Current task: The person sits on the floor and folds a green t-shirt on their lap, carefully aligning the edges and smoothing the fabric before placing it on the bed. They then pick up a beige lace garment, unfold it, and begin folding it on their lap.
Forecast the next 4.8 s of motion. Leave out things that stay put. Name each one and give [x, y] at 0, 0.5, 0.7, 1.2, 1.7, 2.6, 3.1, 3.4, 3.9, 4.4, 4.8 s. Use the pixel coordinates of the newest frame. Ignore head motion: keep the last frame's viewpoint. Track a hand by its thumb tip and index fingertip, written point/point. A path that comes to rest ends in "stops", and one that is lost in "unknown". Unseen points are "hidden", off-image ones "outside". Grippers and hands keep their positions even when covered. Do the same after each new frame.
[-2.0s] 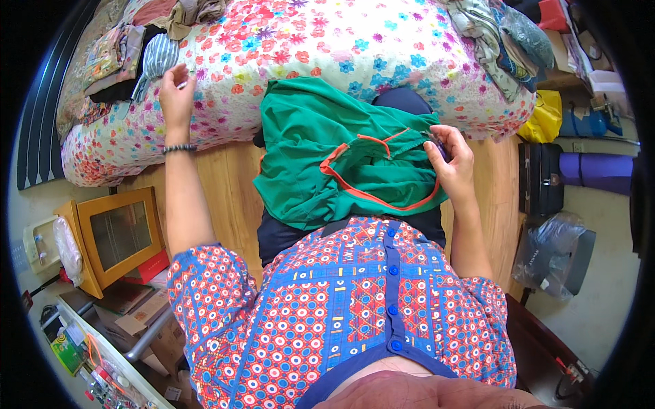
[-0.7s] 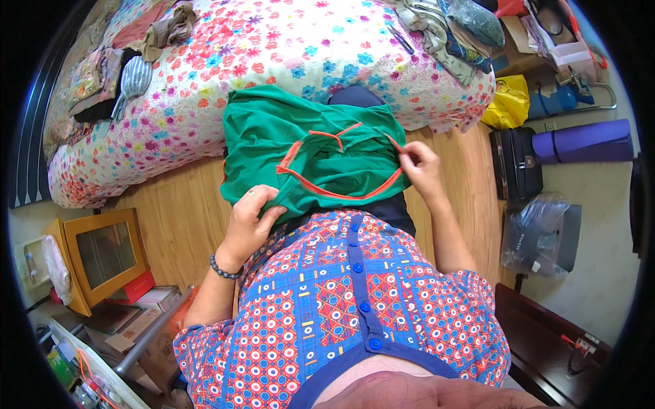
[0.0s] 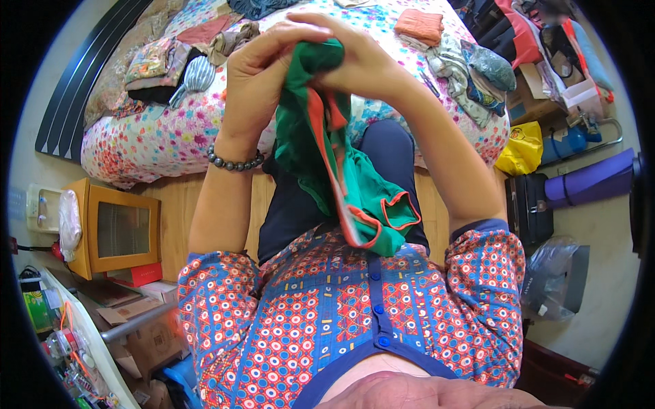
green t-shirt with orange trim: [327, 153] [373, 44] [359, 33] [345, 45] [347, 50] [335, 40] [336, 10] [350, 154] [345, 188] [343, 171] [344, 172]
left hand: [292, 46]/[307, 31] [375, 82]/[312, 23] [293, 56]/[286, 37] outside outside outside unknown

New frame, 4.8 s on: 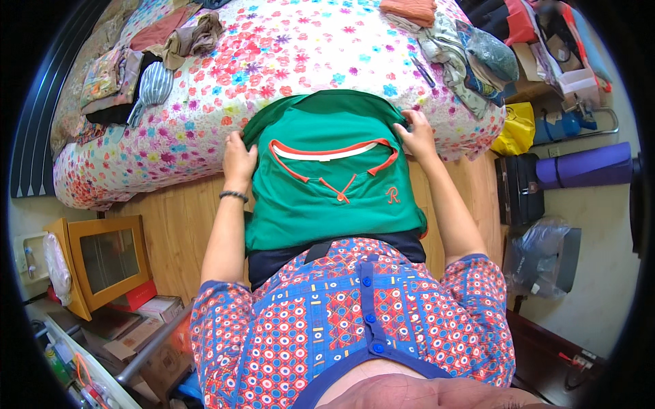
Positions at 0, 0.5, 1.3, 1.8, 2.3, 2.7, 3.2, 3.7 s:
green t-shirt with orange trim: [330, 174] [332, 188] [337, 192] [344, 198] [345, 219] [348, 221] [357, 217] [357, 222]
small purple thread snips: [423, 72] [423, 72] [423, 72] [423, 72] [423, 72] [423, 72] [423, 72] [468, 114]
left hand: [251, 142]/[239, 132] [215, 135]/[215, 127] [211, 147]/[212, 142] [187, 166]/[190, 157] [234, 209]/[236, 203] [364, 182]/[365, 166] [366, 181]/[363, 179] [359, 182]/[358, 180]
right hand: [396, 124]/[402, 113] [420, 119]/[418, 119] [439, 135]/[434, 131] [469, 148]/[464, 139] [444, 210]/[443, 202] [379, 187]/[389, 176] [437, 107]/[444, 101] [458, 111]/[453, 105]

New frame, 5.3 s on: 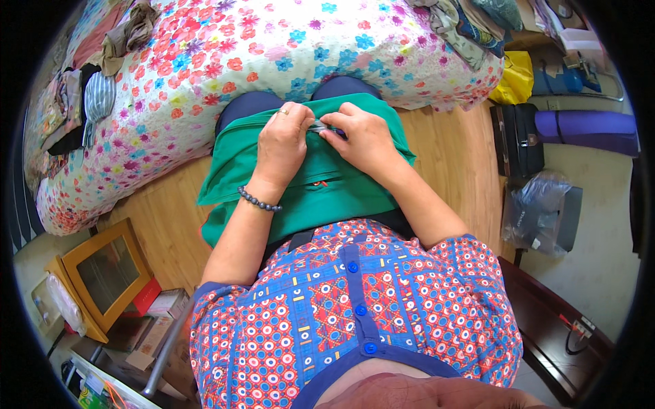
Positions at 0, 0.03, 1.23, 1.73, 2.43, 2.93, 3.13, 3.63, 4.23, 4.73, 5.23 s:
green t-shirt with orange trim: [309, 172] [308, 172] [292, 178] [292, 178] [310, 168] [312, 166] [313, 165] [315, 168] [313, 169] [300, 169] [290, 167]
small purple thread snips: [330, 129] [328, 129] [364, 132] [363, 134] [380, 165] [388, 162] [394, 165] [414, 160] [425, 145] [443, 150] [474, 126]
left hand: [309, 118]/[307, 117] [309, 117]/[307, 117] [119, 103]/[122, 106] [134, 101]/[122, 96] [269, 139]/[270, 137] [251, 147]/[255, 143] [240, 161]/[241, 162] [209, 174]/[209, 171] [217, 169]/[217, 161] [188, 180]/[188, 176] [176, 208]/[174, 194]
right hand: [324, 132]/[327, 122] [324, 132]/[327, 122] [353, 134]/[356, 123] [357, 139]/[361, 126] [386, 151]/[387, 150] [394, 152]/[394, 149] [400, 155]/[400, 152] [406, 150]/[413, 144] [412, 143]/[416, 137] [441, 141]/[440, 133] [463, 121]/[462, 112]

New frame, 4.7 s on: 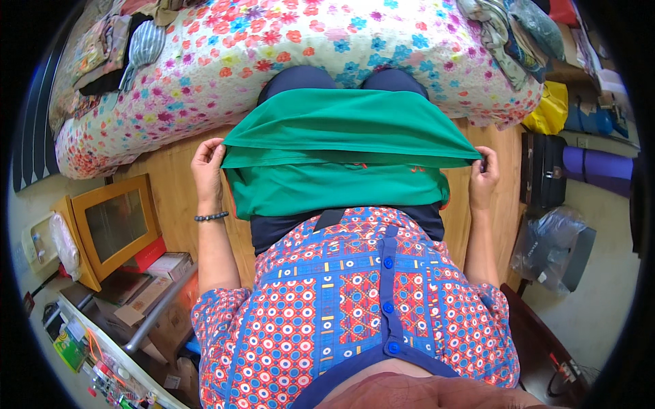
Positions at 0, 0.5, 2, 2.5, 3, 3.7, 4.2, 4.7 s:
green t-shirt with orange trim: [340, 153] [333, 149] [346, 138] [341, 129] [345, 129] [353, 125] [350, 120] [351, 119]
small purple thread snips: [482, 164] [514, 148] [473, 28] stops
left hand: [220, 143]/[220, 140] [203, 168]/[204, 155] [201, 82]/[201, 73] [185, 64]/[187, 61] [205, 63]/[206, 61] [402, 115]/[403, 107] [395, 114]/[393, 117] [396, 124]/[394, 117]
right hand: [476, 155]/[477, 147] [500, 140]/[500, 132] [461, 72]/[465, 60] [467, 67]/[467, 66] [459, 65]/[463, 67] [411, 115]/[413, 114] [404, 125]/[408, 122] [404, 129]/[408, 125]

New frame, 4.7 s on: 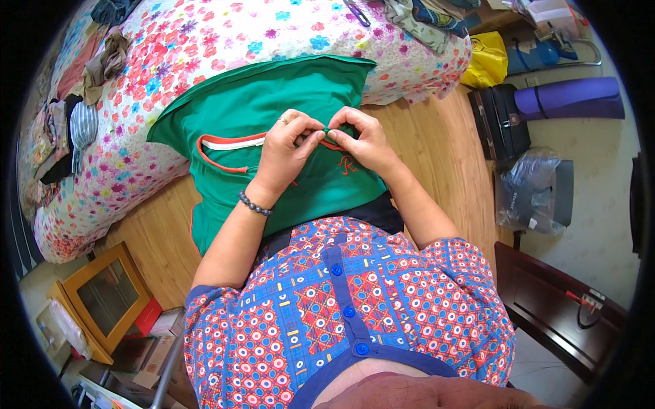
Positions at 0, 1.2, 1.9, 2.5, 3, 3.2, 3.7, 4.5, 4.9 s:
small purple thread snips: [357, 12] [356, 6] [339, 136] [333, 133] [332, 132] [333, 132] [335, 130] [335, 120] [344, 125]
left hand: [320, 133]/[316, 127] [328, 132]/[328, 118] [326, 132]/[316, 110] [325, 132]/[315, 109] unknown
right hand: [331, 135]/[334, 130] [358, 14]/[368, 8] [342, 143]/[337, 119] [336, 139]/[332, 117] [336, 139]/[330, 120] [336, 138]/[331, 120] [338, 138]/[333, 120] [344, 130]/[339, 108] [338, 132]/[339, 116]

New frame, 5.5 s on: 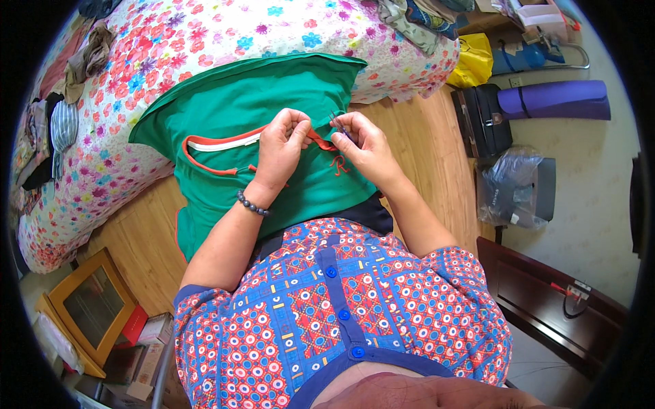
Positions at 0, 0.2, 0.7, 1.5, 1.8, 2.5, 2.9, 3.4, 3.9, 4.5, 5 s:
small purple thread snips: [342, 129] [346, 138] [339, 141] [320, 136] [317, 135] [314, 132] [332, 127] [331, 123] [347, 103] [357, 15] [335, 17]
left hand: [310, 123]/[310, 121] [313, 131]/[314, 125] [313, 132]/[311, 125] [307, 123]/[303, 122] [307, 123]/[304, 123] [306, 122]/[303, 123] [278, 102]/[281, 110] [87, 115]/[88, 119] [88, 124]/[82, 124] [176, 185]/[176, 181] [187, 160]/[185, 153]
right hand: [332, 136]/[335, 126] [335, 142]/[335, 131] [333, 145]/[335, 132] [323, 143]/[321, 128] [324, 141]/[325, 131] [325, 140]/[324, 131] [339, 128]/[340, 112] [343, 121]/[344, 102] [357, 101]/[359, 83] [357, 18]/[360, 3] [338, 117]/[333, 104]

